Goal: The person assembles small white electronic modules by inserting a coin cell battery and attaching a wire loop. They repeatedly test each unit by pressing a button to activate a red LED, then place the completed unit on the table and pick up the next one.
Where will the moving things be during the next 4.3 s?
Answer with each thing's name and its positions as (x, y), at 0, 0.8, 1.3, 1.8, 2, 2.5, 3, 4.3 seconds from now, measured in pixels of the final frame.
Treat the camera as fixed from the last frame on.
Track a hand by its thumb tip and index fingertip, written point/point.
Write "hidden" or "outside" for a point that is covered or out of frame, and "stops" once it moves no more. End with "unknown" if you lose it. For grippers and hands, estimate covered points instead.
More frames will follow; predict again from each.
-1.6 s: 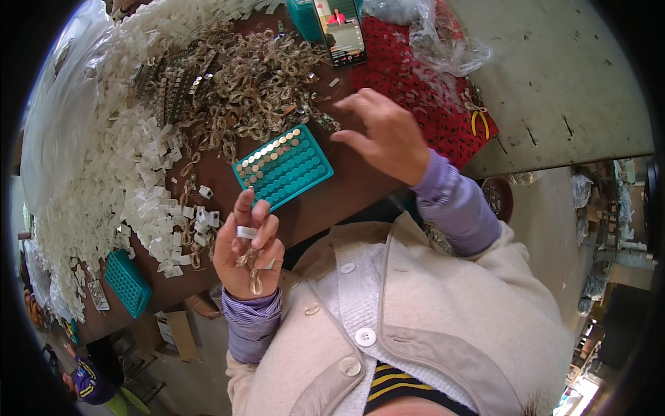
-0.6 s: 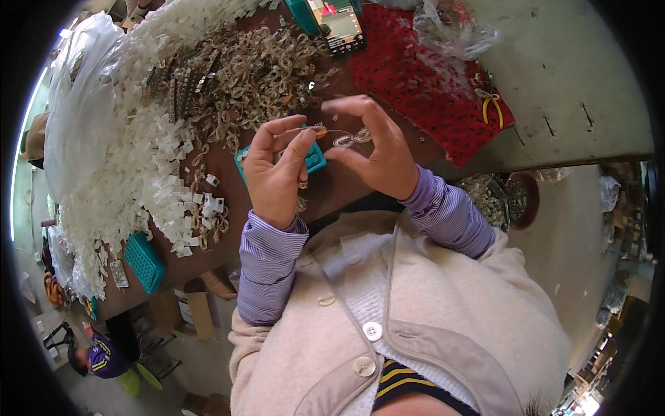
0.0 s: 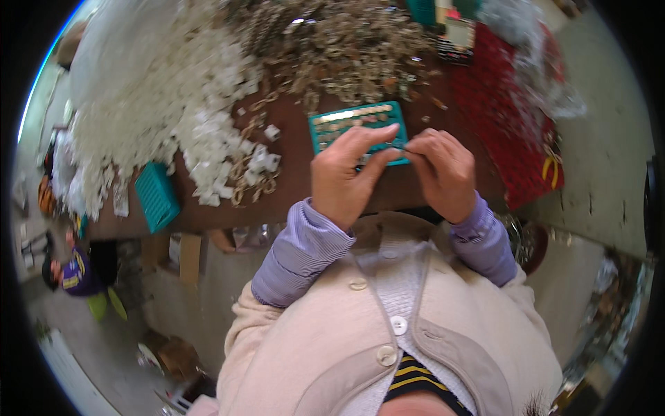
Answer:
assembled white LED module with wire loop: hidden hidden (275, 169) (277, 180) (289, 180) (328, 190) (321, 208) (307, 227)
coiled LED wire with circuit board: (401, 149) (397, 152) (329, 149) (342, 187) (350, 197) (363, 198) hidden (335, 180)
white hinged plastic case: hidden hidden (300, 131) (303, 159) (316, 161) (359, 179) (344, 179) (310, 147)
left hand: (391, 155)/(388, 129) (221, 120)/(207, 117) (306, 152)/(292, 127) (317, 177)/(297, 168) (325, 184)/(307, 173) (365, 203)/(348, 186) (352, 189)/(345, 173) (308, 165)/(309, 145)
right hand: (410, 151)/(413, 148) (404, 149)/(405, 148) (325, 145)/(329, 150) (329, 170)/(336, 172) (343, 182)/(347, 180) (376, 204)/(380, 197) (377, 193)/(384, 194) (333, 156)/(335, 149)

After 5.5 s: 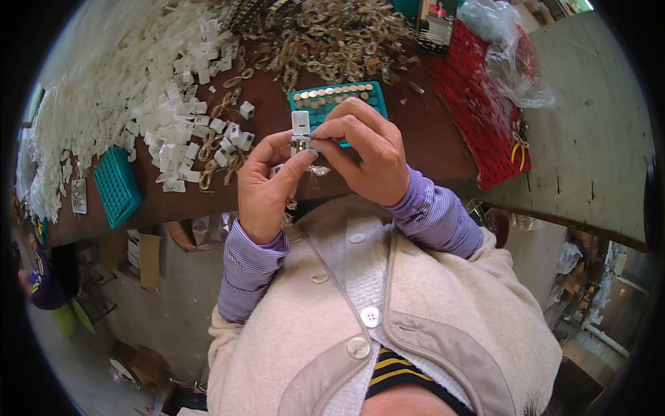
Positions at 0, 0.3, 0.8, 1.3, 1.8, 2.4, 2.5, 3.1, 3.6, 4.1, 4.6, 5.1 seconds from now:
assembled white LED module with wire loop: (276, 172) (308, 175) (332, 187) (333, 200) (345, 235) (402, 194) (397, 170) (402, 179) (413, 162) (399, 145) (353, 99) (340, 116)
coiled LED wire with circuit board: (318, 170) (353, 187) (378, 201) (372, 212) (384, 202) (455, 163) (446, 126) (442, 139) (438, 150) (432, 129) (336, 126) (330, 131)
white hinged plastic case: (300, 133) (334, 139) (367, 153) (368, 171) (386, 174) (440, 140) (426, 109) (433, 127) (444, 121) (432, 101) (339, 84) (343, 103)
coin cell batteries: (306, 142) (337, 153) (368, 169) (363, 184) (385, 177) hidden hidden hidden hidden hidden hidden hidden
left hand: (308, 154)/(303, 137) (342, 162)/(337, 146) (367, 177)/(363, 159) (366, 191)/(365, 170) (374, 179)/(378, 163) (434, 135)/(435, 137) (424, 115)/(426, 111) (437, 138)/(434, 122) (438, 121)/(440, 116) (420, 97)/(426, 98) (322, 61)/(356, 84) (326, 76)/(360, 88)
right hand: (319, 142)/(324, 132) (347, 154)/(356, 145) (380, 167)/(391, 161) (380, 185)/(384, 180) (405, 167)/(418, 165) (446, 155)/(462, 147) (459, 125)/(467, 116) (446, 140)/(452, 134) (456, 130)/(467, 129) (446, 108)/(458, 104) (443, 39)/(450, 38) (425, 79)/(432, 69)

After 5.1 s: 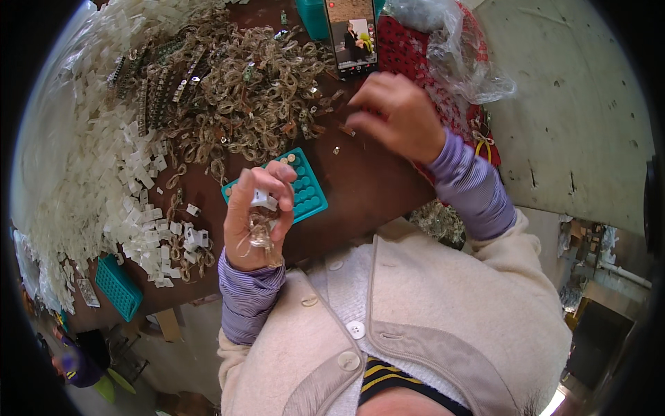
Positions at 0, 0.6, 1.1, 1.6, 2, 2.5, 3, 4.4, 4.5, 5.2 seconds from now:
assembled white LED module with wire loop: (264, 215) (276, 247) (285, 271) (263, 291) hidden hidden hidden (271, 281) (272, 287) (278, 288)
coiled LED wire with circuit board: (260, 235) (277, 249) (291, 259) (274, 282) hidden hidden hidden hidden hidden hidden
white hinged plastic case: (264, 200) (310, 204) (254, 238) (250, 246) (233, 245) (212, 244) (192, 242) (247, 252) (246, 257) (250, 265)
coiled LED wire with circuit board: hidden (354, 159) (283, 213) (287, 240) (282, 219) (285, 242) (228, 235) (283, 247) (282, 251) (284, 244)
white hinged plastic case: hidden hidden hidden hidden hidden hidden (198, 218) (267, 228) (266, 237) (263, 243)
left hand: (240, 174)/(275, 177) (335, 181)/(330, 162) (287, 218)/(271, 204) (274, 236)/(277, 236) (152, 178)/(139, 181) (148, 169)/(134, 169) (213, 228)/(202, 207) (273, 245)/(258, 238) (276, 252)/(260, 244) (273, 250)/(262, 242)
right hand: (356, 114)/(361, 99) (349, 184)/(363, 152) (322, 218)/(328, 213) (303, 236)/(296, 238) (294, 219)/(292, 217) (300, 245)/(305, 240) (245, 238)/(248, 233) (298, 253)/(303, 249) (300, 262)/(303, 255) (293, 241)/(297, 240)

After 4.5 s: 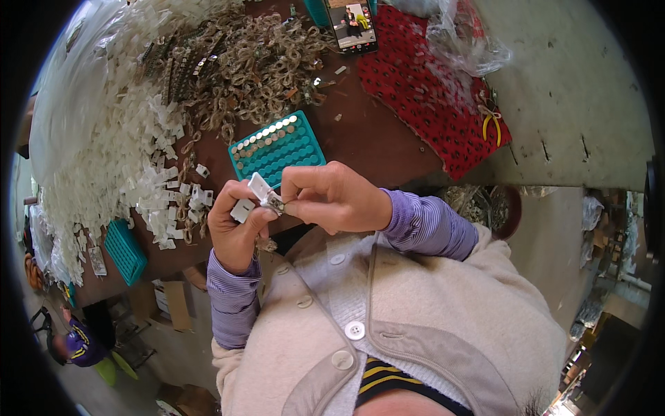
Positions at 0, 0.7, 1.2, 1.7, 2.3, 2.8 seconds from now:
assembled white LED module with wire loop: (265, 243) (272, 248) (288, 267) (251, 250) (253, 249) (264, 251)
coiled LED wire with circuit board: hidden hidden hidden (242, 237) (249, 238) (266, 242)
white hinged plastic case: (242, 210) (247, 221) (264, 228) (211, 213) (221, 210) (234, 213)
coiled LED wire with circuit board: (277, 205) (281, 200) (305, 229) (259, 195) (263, 198) (278, 204)
white hinged plastic case: (264, 191) (260, 198) (282, 197) (220, 177) (234, 176) (248, 178)
coin cell batteries: hidden hidden hidden (247, 150) (237, 172) (249, 188)
left hand: (273, 208)/(258, 198) (270, 207)/(261, 199) (286, 217)/(282, 211) (218, 195)/(226, 181) (234, 194)/(235, 177) (260, 200)/(250, 182)
right hand: (294, 216)/(297, 208) (290, 197)/(293, 194) (297, 218)/(305, 216) (258, 150)/(259, 148) (255, 175)/(245, 168) (261, 192)/(257, 187)

